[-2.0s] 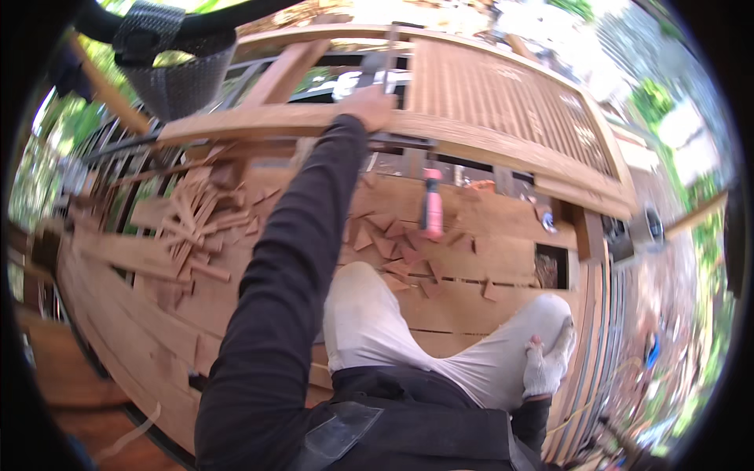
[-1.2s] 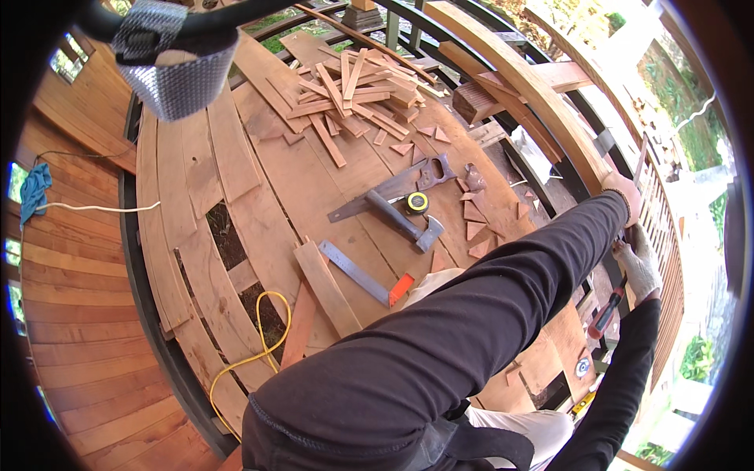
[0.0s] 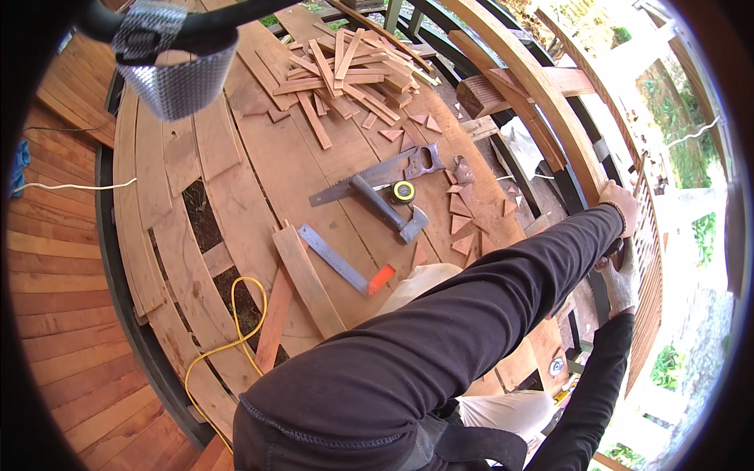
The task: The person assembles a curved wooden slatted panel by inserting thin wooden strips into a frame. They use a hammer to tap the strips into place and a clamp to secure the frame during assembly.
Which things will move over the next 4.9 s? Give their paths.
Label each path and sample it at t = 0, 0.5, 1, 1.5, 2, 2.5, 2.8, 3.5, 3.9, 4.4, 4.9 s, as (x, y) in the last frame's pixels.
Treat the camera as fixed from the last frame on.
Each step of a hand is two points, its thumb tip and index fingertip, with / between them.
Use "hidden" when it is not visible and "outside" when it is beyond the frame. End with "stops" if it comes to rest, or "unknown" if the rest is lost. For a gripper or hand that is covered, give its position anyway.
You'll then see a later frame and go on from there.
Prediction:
long metal bar clamp with pink handle: (636, 194) (631, 217) (633, 214) (628, 222) (607, 199) (598, 178) stops
left hand: (627, 220)/(624, 212) (478, 280)/(483, 276) (349, 297)/(350, 299) (336, 300)/(299, 294) (397, 279)/(406, 273) (426, 288)/(434, 283) (433, 320)/(441, 310) (517, 401)/(515, 387) (540, 348)/(538, 343) (487, 435)/(486, 423) outside/(461, 458)
right hand: (604, 255)/(628, 230) (611, 251)/(622, 234) (612, 247)/(627, 226) (606, 251)/(624, 228) (597, 273)/(615, 253) (491, 382)/(497, 363) (512, 395)/(507, 385) outside outside/(323, 463) outside/(255, 461) outside

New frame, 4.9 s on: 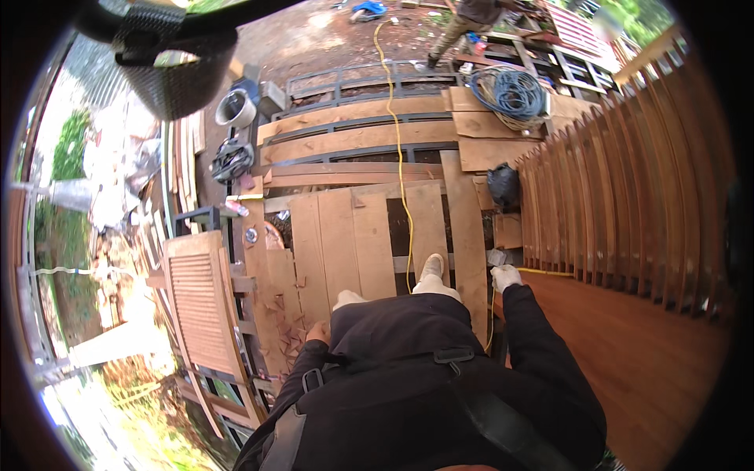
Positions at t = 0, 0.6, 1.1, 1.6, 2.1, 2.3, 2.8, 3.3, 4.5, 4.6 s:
left hand: (330, 330)/(325, 323) (326, 308)/(325, 304) (291, 235)/(293, 228) (244, 173)/(253, 173) (254, 212)/(256, 216) (241, 216)/(243, 220) (205, 232)/(199, 248) (203, 224)/(198, 238) stops
right hand: (492, 269)/(492, 272) (382, 197)/(389, 189) (363, 152)/(377, 157) (337, 118)/(342, 120) (292, 105)/(299, 107) (251, 111)/(258, 111) (249, 145)/(253, 145) (232, 156)/(228, 154) (237, 156)/(238, 156) (239, 158)/(240, 158)

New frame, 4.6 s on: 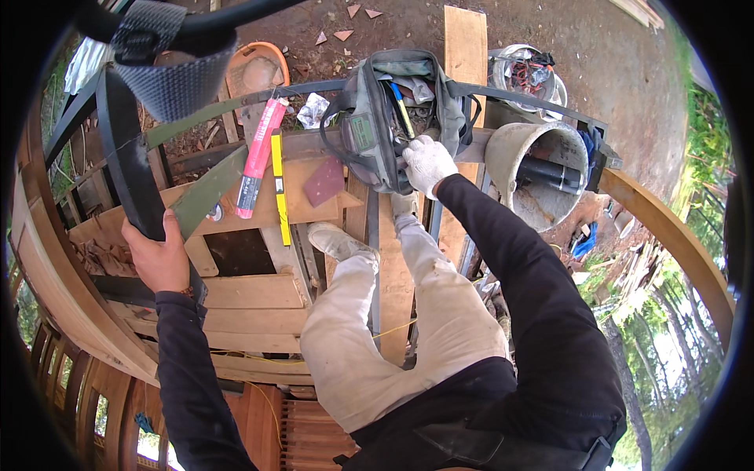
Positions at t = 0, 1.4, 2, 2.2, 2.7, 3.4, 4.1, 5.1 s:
left hand: (165, 210)/(138, 212) (167, 210)/(139, 210) (177, 204)/(143, 205) (177, 200)/(143, 201) (179, 185)/(141, 183) (421, 362)/(424, 352) (319, 394)/(322, 386) (137, 390)/(139, 385)
right hand: (412, 163)/(413, 158) (410, 140)/(408, 139) (370, 231)/(361, 221) (352, 253)/(352, 245) (411, 266)/(416, 256) (327, 256)/(330, 233) (182, 387)/(181, 370) (152, 386)/(156, 375)

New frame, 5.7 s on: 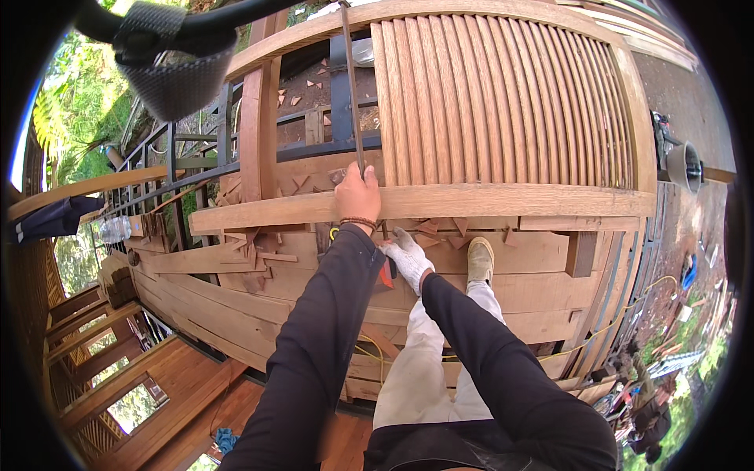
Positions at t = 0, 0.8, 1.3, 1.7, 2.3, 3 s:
long metal bar clamp with pink handle: (359, 153) (340, 154) (329, 163) (328, 164) stops
left hand: (370, 168)/(358, 168) (349, 165)/(355, 167) (338, 168)/(348, 174) (337, 167)/(348, 175) (336, 167)/(347, 176) (336, 170)/(345, 180)
right hand: (385, 244)/(393, 233) (382, 244)/(382, 244) (380, 254)/(385, 258) (386, 246)/(380, 253) (386, 259)/(387, 263) (386, 264)/(382, 259)

